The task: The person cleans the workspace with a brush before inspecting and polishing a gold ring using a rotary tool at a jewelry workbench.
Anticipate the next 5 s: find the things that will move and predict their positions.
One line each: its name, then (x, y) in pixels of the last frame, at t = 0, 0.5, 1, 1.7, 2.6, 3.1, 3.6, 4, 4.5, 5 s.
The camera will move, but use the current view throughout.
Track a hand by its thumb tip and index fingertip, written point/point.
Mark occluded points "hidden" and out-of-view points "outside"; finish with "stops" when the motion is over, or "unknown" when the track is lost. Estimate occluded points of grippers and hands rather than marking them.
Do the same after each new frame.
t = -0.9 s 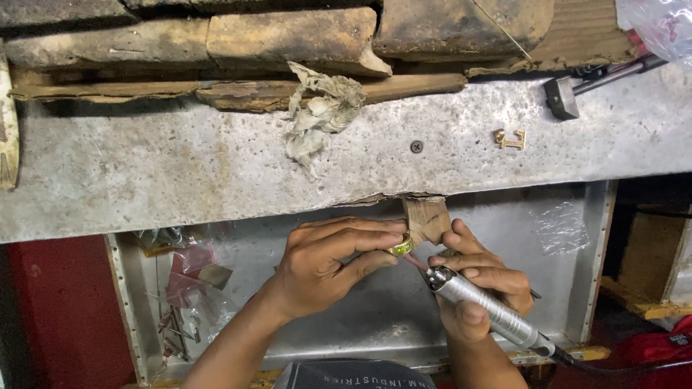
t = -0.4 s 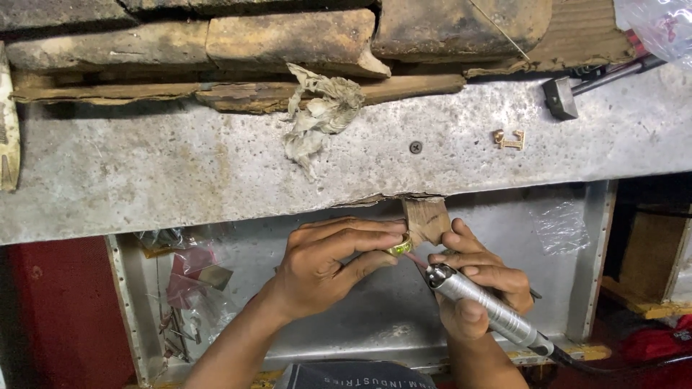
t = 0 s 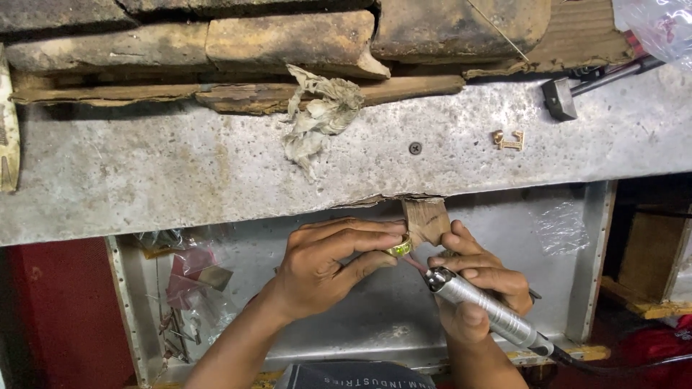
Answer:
right hand: (472, 311)/(472, 279) (476, 309)/(473, 277) (471, 312)/(467, 281) (485, 312)/(481, 278) (482, 308)/(478, 278) (494, 313)/(485, 279) (488, 310)/(485, 276) (476, 311)/(477, 277) stops

